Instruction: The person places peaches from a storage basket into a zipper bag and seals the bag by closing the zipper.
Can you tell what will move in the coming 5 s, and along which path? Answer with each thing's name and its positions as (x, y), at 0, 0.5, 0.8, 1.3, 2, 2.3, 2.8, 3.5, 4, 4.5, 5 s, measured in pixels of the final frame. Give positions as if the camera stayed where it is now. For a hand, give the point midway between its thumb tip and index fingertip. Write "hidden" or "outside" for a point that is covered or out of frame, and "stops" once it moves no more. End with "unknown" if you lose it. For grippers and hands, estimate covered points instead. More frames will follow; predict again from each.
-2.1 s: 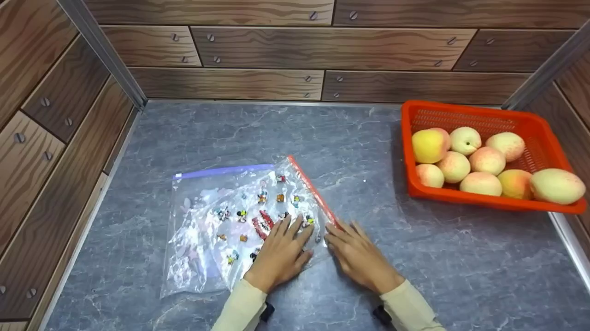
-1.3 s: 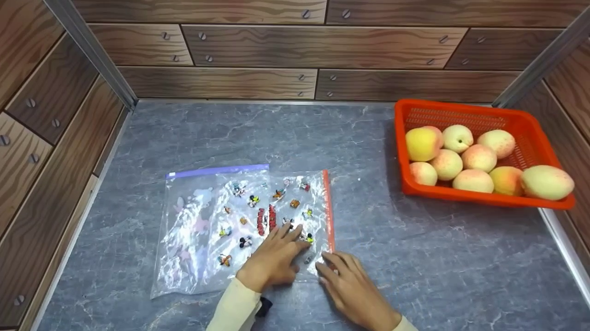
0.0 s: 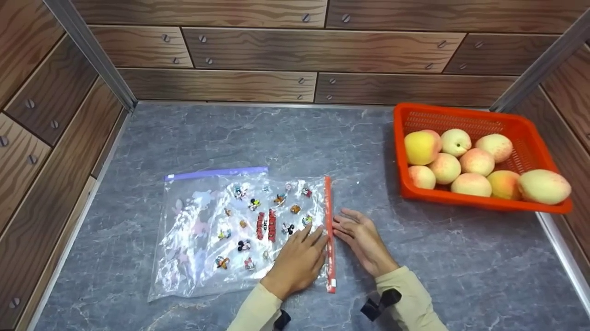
clear cartoon-print bag with red zipper: (271, 234) (271, 233) (273, 233) (274, 234) (272, 232) (270, 231) (280, 229) (293, 231) (303, 227) (300, 230) (298, 238)
left hand: (334, 244) (335, 233) (335, 225) (333, 224) (330, 228) (330, 230) (320, 228) (274, 232) (300, 228) (282, 231) (291, 232)
right hand: (348, 220) (346, 220) (345, 217) (336, 224) (333, 227) (332, 231) (340, 229) (376, 224) (369, 225) (379, 223) (373, 226)

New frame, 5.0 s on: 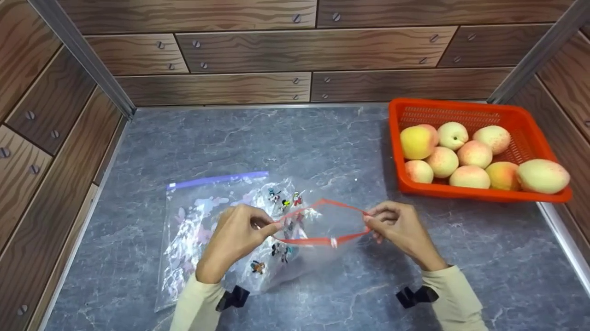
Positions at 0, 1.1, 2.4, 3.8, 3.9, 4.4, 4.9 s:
clear cartoon-print bag with red zipper: (297, 237) (309, 236) (306, 237) stops
yellow peach: (418, 142) (418, 142) (416, 141) (356, 183) (350, 191) (335, 209) (334, 214)
left hand: (289, 231) (308, 222) stops
right hand: (372, 222) (453, 138) (421, 145) (369, 192) (362, 197) (346, 215) (344, 218)

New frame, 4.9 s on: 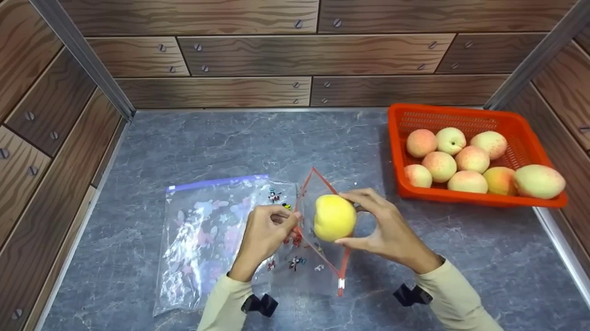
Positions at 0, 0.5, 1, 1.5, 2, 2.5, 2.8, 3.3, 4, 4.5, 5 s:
yellow peach: (335, 218) (311, 225) stops
pink and cream peach: (417, 177) (417, 177) (417, 177) (417, 177) (413, 173) (414, 173) (416, 172) (431, 161) (447, 148) (416, 169) (374, 199)
right hand: (345, 221) (359, 207) (444, 140) (443, 147) (419, 173) (418, 176) (419, 176) (438, 157) (457, 152) (427, 173) (385, 202)

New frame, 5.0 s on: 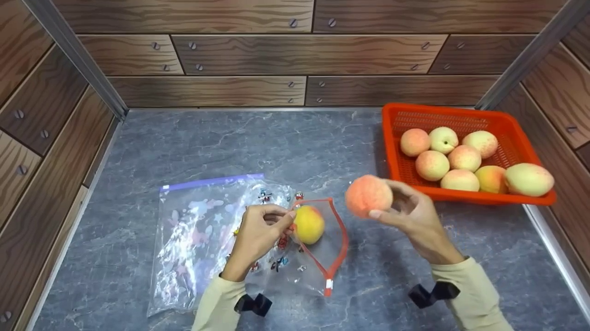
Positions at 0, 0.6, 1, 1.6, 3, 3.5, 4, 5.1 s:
clear cartoon-print bag with red zipper: (296, 246) (295, 244) (295, 245) (287, 229) (298, 235) (300, 233) (308, 226) (309, 220)
yellow peach: (308, 224) (308, 224) (308, 224) (308, 224) (305, 219) (303, 216) (301, 212) hidden
pink and cream peach: (369, 197) (341, 225) (331, 235) (321, 262) (306, 251) (296, 247) (293, 244) (270, 244)
left hand: (304, 218) (303, 216) (303, 217) (302, 217) (305, 220) (304, 214) (291, 204) (299, 212)
right hand: (380, 200) (352, 228) (342, 236) (353, 222) (347, 213) (351, 222) (358, 198) (366, 184)

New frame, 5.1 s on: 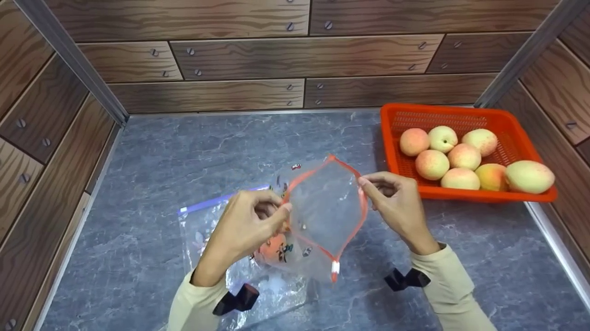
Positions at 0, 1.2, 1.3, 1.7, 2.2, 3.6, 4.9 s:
pink and cream peach: (431, 165) (431, 165) (431, 165) (431, 165) (427, 163) (415, 170) (414, 138)
right hand: (365, 185) (443, 119) (450, 109) (440, 131) (436, 168) (418, 170) (422, 140)

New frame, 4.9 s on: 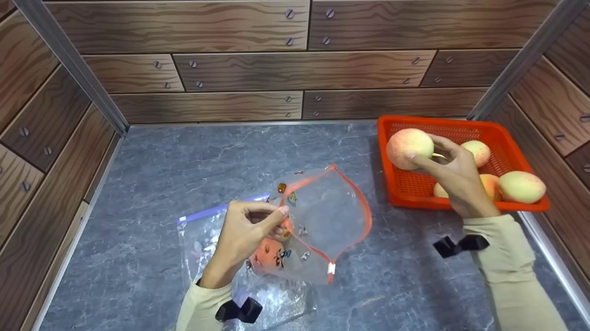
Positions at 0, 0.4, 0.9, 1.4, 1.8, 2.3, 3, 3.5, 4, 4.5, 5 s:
pink and cream peach: (409, 149) (397, 154) (373, 168) (356, 180) (343, 192) (333, 195) (303, 235) stops
pink and cream peach: (442, 190) (442, 190) (442, 190) (442, 190) (442, 190) (442, 190) (442, 190) (442, 190) (444, 185) (437, 185) (429, 183)
right hand: (417, 151) (410, 161) (386, 176) (371, 189) (355, 200) (353, 199) (416, 147) (443, 155) (455, 190) (446, 187) (432, 185)

